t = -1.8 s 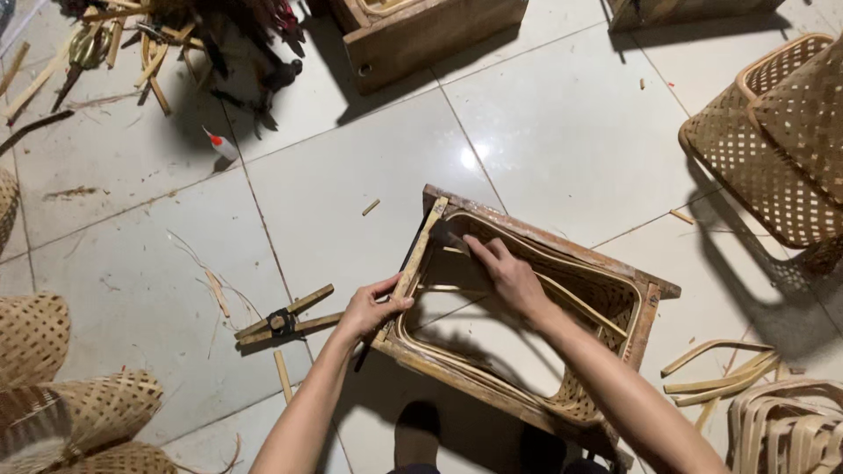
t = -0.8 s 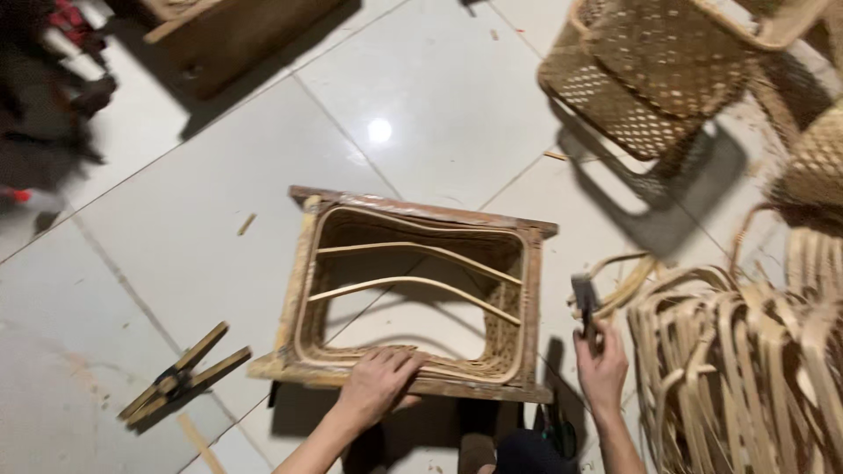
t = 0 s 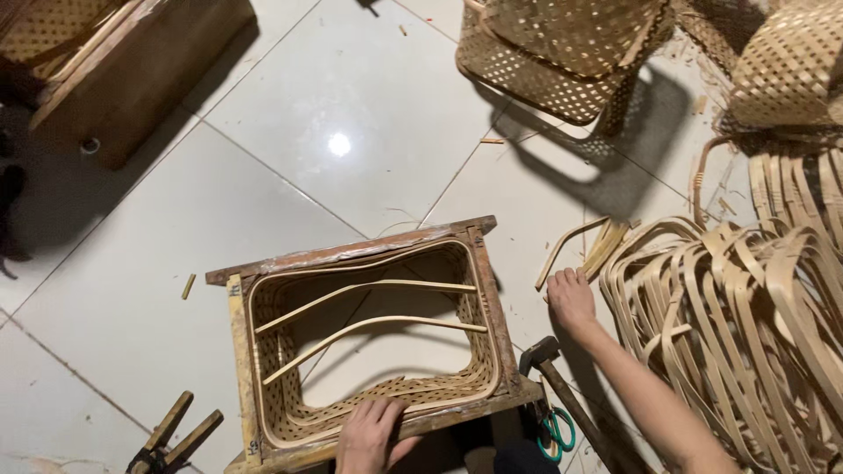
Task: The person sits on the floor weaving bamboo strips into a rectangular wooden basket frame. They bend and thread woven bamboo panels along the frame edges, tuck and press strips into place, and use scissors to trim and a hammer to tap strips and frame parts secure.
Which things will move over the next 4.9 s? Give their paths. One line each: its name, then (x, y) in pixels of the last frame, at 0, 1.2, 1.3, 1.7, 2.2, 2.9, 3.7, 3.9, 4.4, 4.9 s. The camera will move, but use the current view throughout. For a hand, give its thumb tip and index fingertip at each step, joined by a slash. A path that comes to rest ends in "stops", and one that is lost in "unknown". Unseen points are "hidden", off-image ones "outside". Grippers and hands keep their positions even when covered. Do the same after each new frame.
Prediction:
wooden frame with woven basket: (369, 345) (373, 343) (373, 341) (371, 338) (374, 337) (369, 351) (381, 332) (383, 332) (378, 338) (370, 346)
short bamboo strip: hidden (438, 342) (444, 339) (449, 328) (442, 328) (426, 311) stops
short bamboo strip: hidden (589, 263) (589, 263) (589, 263) (589, 263) (599, 262) (404, 330) (407, 329) (414, 334) (394, 344)
left hand: (412, 442)/(401, 406) (430, 437)/(414, 409) (429, 430)/(412, 401) (382, 256)/(389, 243) (381, 250)/(385, 246) (393, 438)/(380, 406) (395, 440)/(376, 419) (399, 440)/(379, 414) (346, 264)/(356, 250) (339, 271)/(351, 257)
right hand: (552, 287)/(551, 274) (439, 247)/(434, 257) (439, 248)/(437, 256) (431, 254)/(433, 257) (414, 259)/(423, 261) (574, 282)/(569, 268) (401, 256)/(393, 258) (397, 261)/(392, 267) (392, 275)/(399, 282) (377, 278)/(383, 264)

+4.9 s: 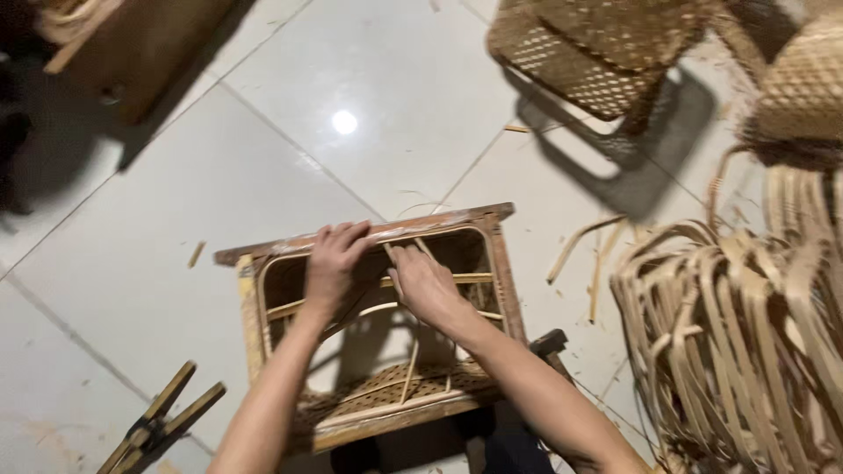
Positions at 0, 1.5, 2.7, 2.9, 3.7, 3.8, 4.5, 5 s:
wooden frame with woven basket: (382, 329) (399, 307) (399, 315) (399, 316) (386, 334) (385, 334) (395, 320) (403, 308)
short bent bamboo strip: (577, 234) (394, 320) (386, 328) (392, 325) (384, 327) stops
short bamboo strip: (599, 265) (599, 265) (599, 265) (599, 265) (599, 265) (599, 265) (534, 204) (346, 320)
left hand: (355, 251)/(368, 238) (376, 428)/(363, 397) (334, 248)/(347, 230) (335, 250)/(348, 236) (321, 259)/(338, 247) (302, 265)/(326, 249) (307, 255)/(311, 245) (314, 249)/(311, 237)
right hand: (395, 262)/(401, 247) (384, 246)/(376, 245) (376, 254)/(373, 250) (372, 260)/(375, 256) (387, 286)/(381, 264) (456, 271)/(449, 255) (526, 205)/(528, 190) (338, 243)/(333, 241)

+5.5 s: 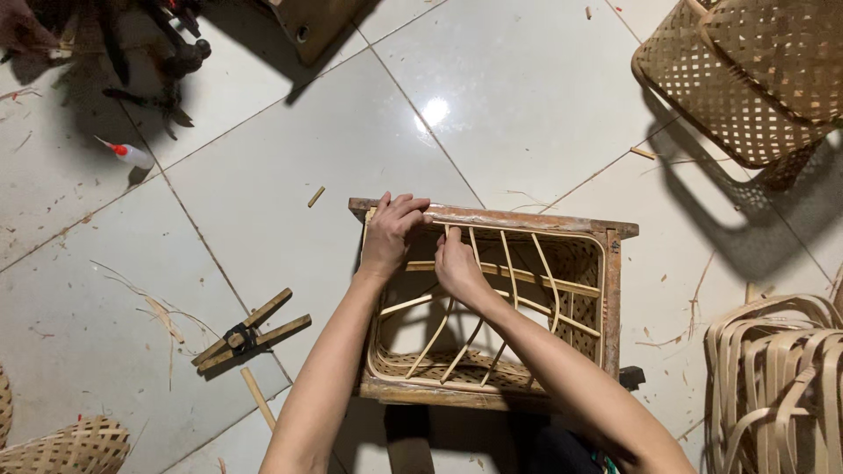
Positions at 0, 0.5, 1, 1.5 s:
hammer with wooden handle: (630, 379) (630, 379) (632, 434) (669, 368)
wooden frame with woven basket: (490, 309) (485, 310) (466, 325) (472, 315)
left hand: (421, 224)/(423, 217) (415, 227)/(424, 217) (411, 257)/(451, 229) (406, 242)/(433, 225)
right hand: (439, 243)/(444, 237) (440, 263)/(442, 231) (616, 422)/(634, 407) (654, 359)/(648, 349)

